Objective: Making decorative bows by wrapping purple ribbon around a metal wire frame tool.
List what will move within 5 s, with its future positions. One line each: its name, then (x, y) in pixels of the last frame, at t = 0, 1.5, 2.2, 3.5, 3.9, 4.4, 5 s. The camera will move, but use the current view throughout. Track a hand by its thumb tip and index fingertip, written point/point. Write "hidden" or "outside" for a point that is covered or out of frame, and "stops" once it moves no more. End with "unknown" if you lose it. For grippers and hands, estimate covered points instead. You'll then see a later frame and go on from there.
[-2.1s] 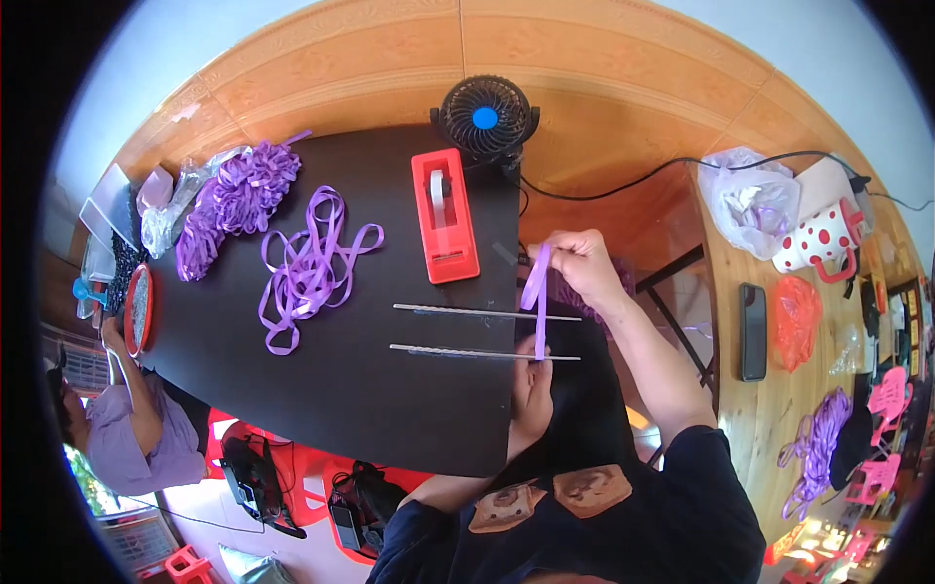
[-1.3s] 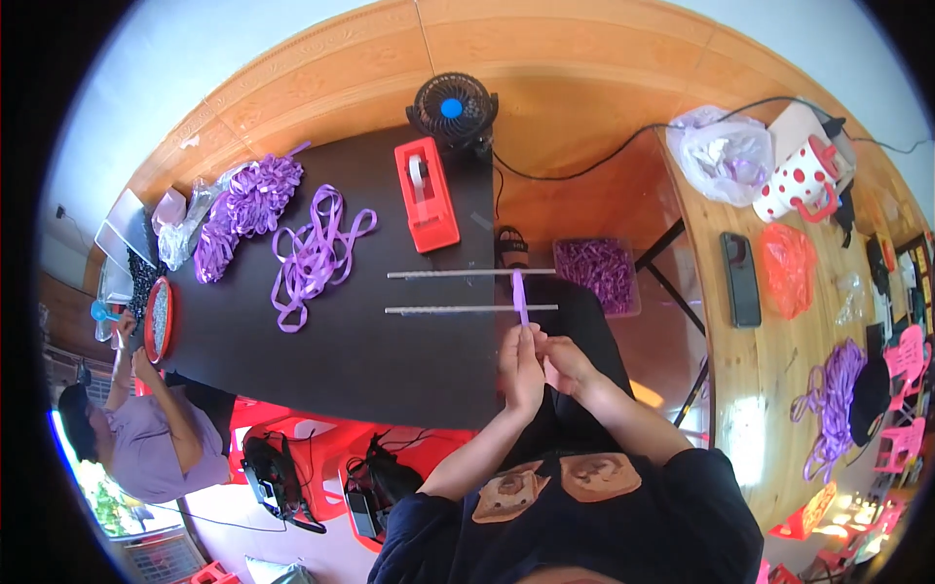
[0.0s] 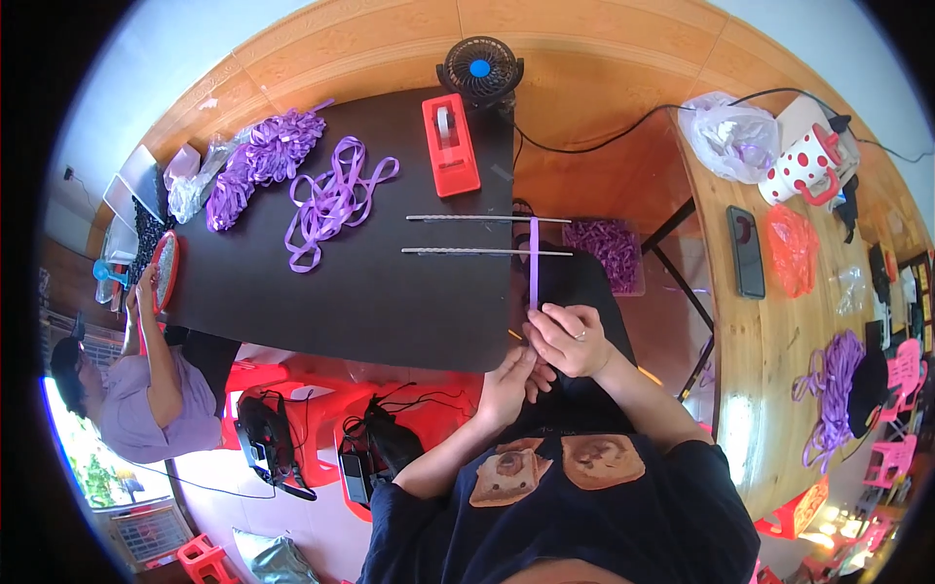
purple ribbon loop: (535, 266) (533, 249) (526, 238) (536, 243) (539, 254) stops
piece of clear tape: hidden hidden hidden hidden (451, 146) (461, 168) (481, 191)
left hand: (527, 352)/(542, 364) (535, 257)/(535, 238) (528, 255)/(535, 248) (491, 242)/(548, 257) (499, 242)/(555, 255) stops
right hand: (545, 343)/(535, 330) (550, 252)/(540, 247) (535, 268)/(529, 267) (524, 168)/(518, 170) (451, 149)/(453, 158) (463, 177)/(468, 188) (485, 193)/(492, 198)

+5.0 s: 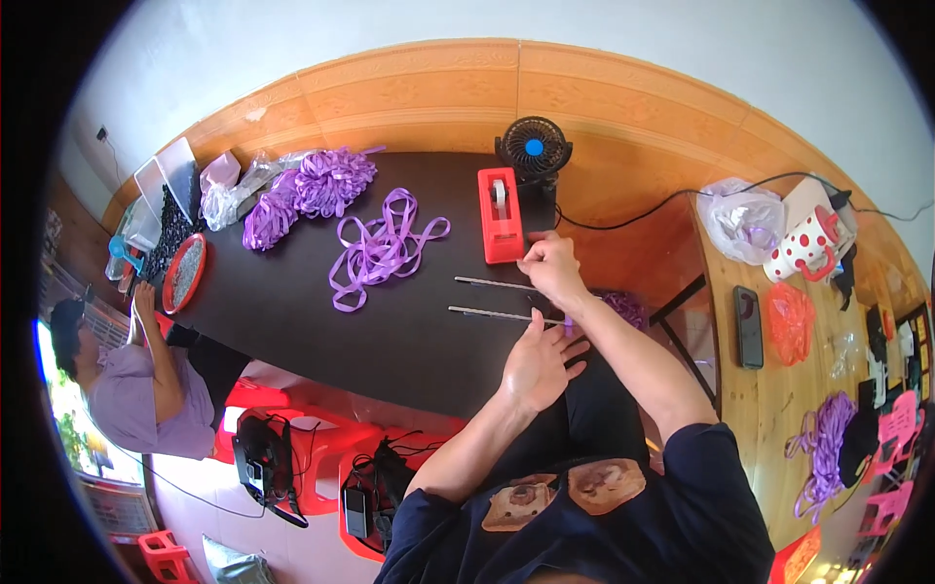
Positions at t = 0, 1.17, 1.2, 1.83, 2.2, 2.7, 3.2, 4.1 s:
piece of clear tape: (519, 263) (561, 309) (561, 309) (565, 313) (571, 319) (568, 324) hidden hidden
right hand: (522, 266)/(528, 271) (566, 320)/(578, 320) (565, 320)/(577, 320) (570, 311)/(577, 318) (582, 323)/(579, 320) (580, 326)/(578, 317) (574, 328)/(573, 325) (558, 327)/(551, 308)

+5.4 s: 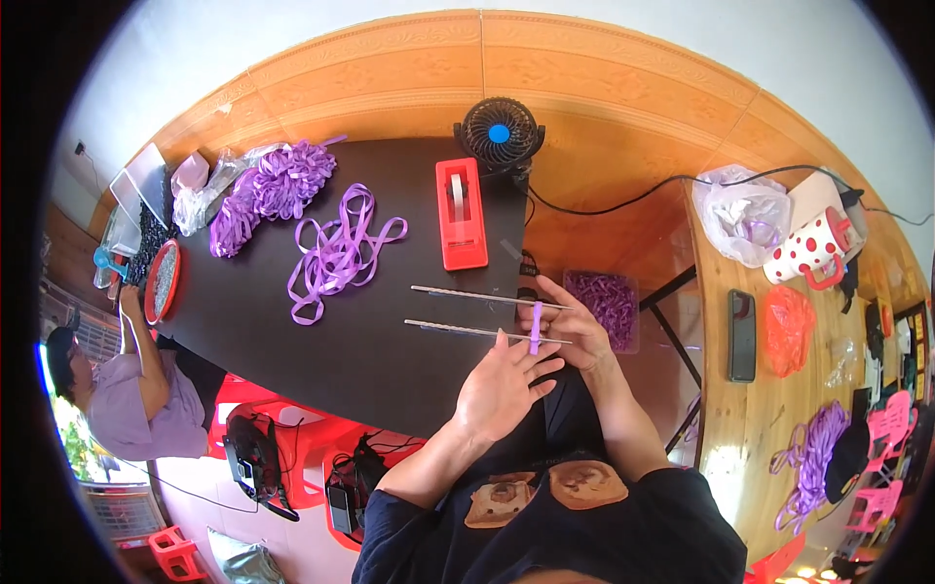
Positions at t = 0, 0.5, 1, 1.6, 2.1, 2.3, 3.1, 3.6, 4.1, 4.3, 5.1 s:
purple ribbon loop: (535, 328) (572, 337) hidden hidden hidden hidden hidden hidden hidden hidden hidden
purple ribbon loop: hidden hidden hidden hidden hidden hidden hidden hidden (308, 190) (240, 159) (566, 414)
loose tangle of purple ribbons: (339, 254) (339, 254) (339, 254) (349, 249) (370, 289) (368, 284) (368, 293) (366, 285) stops
left hand: (497, 333)/(549, 338) (534, 396)/(562, 378) (503, 416)/(523, 409) (329, 224)/(334, 233) (367, 330)/(370, 318) (353, 333)/(361, 321) (398, 284)/(405, 275) (424, 294)/(428, 284) (263, 146)/(269, 141) (190, 95)/(208, 85) (570, 417)/(575, 405)
right hand: (559, 318)/(538, 280) (581, 310)/(567, 293) (622, 323)/(621, 322) (618, 335)/(616, 328) (616, 349)/(614, 342) (608, 351)/(606, 344) (614, 366)/(613, 357) (620, 374)/(618, 367) (621, 375)/(620, 368) (614, 373)/(613, 366) (602, 380)/(605, 369)

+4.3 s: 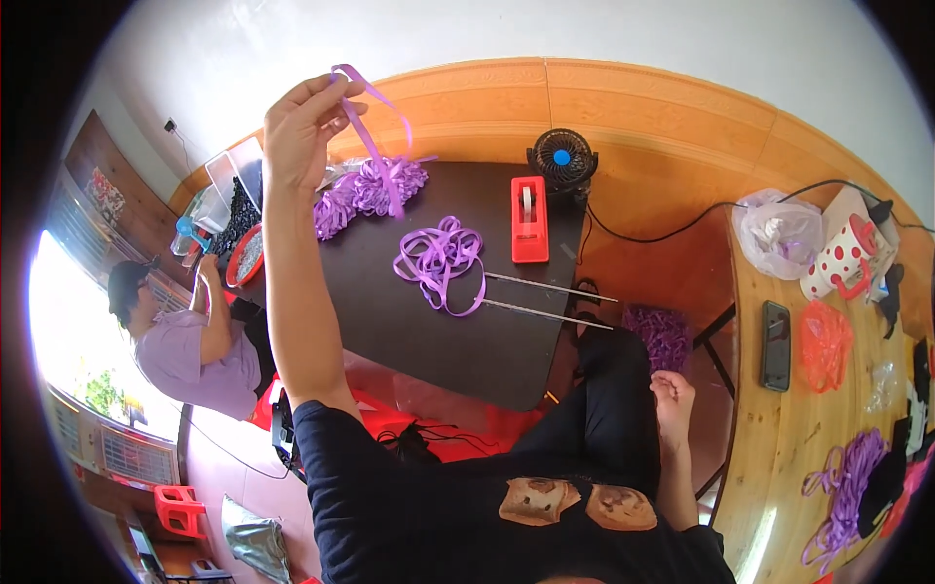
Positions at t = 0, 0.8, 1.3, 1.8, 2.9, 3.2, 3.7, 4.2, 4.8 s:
purple ribbon loop: (375, 139) (598, 376) (621, 374) (612, 420) (600, 433) (573, 332) (571, 327) (575, 320) (615, 368)
left hand: (346, 88)/(356, 85) (601, 375)/(607, 371) (611, 427)/(623, 417) (609, 432)/(621, 423) (568, 516)/(594, 509) (560, 342)/(578, 289) (567, 311)/(573, 246) (558, 292)/(564, 227) (603, 334)/(623, 312)
right hand: (656, 382)/(655, 375) (633, 351)/(635, 337) (633, 343)/(640, 340) (646, 353)/(643, 335) (623, 349)/(625, 344) (606, 380)/(608, 377) (601, 390)/(601, 389) (611, 390)/(614, 388) (650, 392)/(661, 365)

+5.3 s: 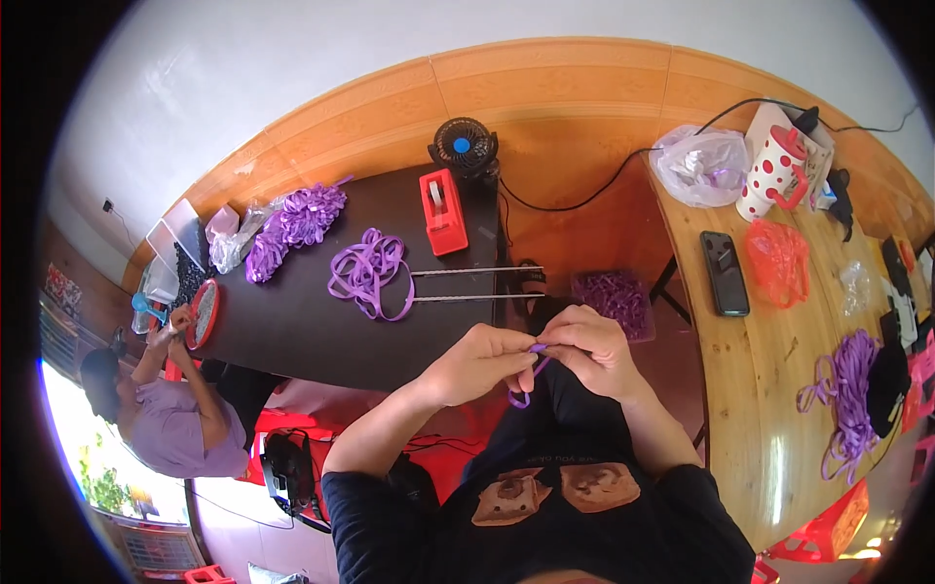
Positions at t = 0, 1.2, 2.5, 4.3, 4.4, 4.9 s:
purple ribbon loop: (530, 371) (559, 337) (525, 297) (527, 356) (526, 356) (525, 347)
left hand: (533, 359)/(547, 363) (554, 358)/(563, 358) (523, 315)/(528, 304) (523, 401)/(526, 398) stops
right hand: (550, 356)/(546, 343) (570, 323)/(564, 312) (523, 283)/(520, 278) (533, 441)/(535, 435) (536, 439)/(537, 432) (535, 373)/(524, 362)

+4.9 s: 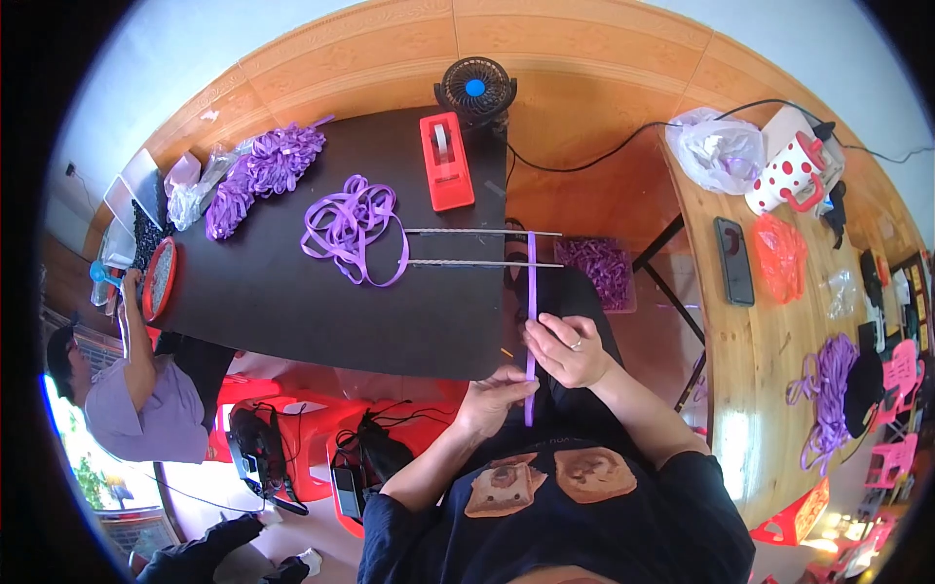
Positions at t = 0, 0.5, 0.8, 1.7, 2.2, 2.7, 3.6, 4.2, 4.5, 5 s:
purple ribbon loop: (532, 321) (543, 308) (541, 224) (529, 268) (528, 284) (530, 295) (537, 238) (531, 264) (526, 259) (525, 254)
left hand: (531, 385)/(527, 384) (519, 365)/(532, 360) (545, 334)/(550, 324) (531, 272)/(538, 266) (523, 343)/(533, 341) (525, 359)/(540, 368) (534, 288)/(532, 272) (530, 258)/(528, 243) (530, 270)/(528, 257) (526, 271)/(531, 262)
right hand: (543, 351)/(533, 339) (550, 298)/(544, 281) (541, 189)/(539, 187) (530, 285)/(523, 284) (534, 325)/(530, 327) (547, 334)/(542, 319) (541, 204)/(549, 212) (530, 253)/(526, 255) (544, 281)/(535, 270) (530, 289)/(523, 287)

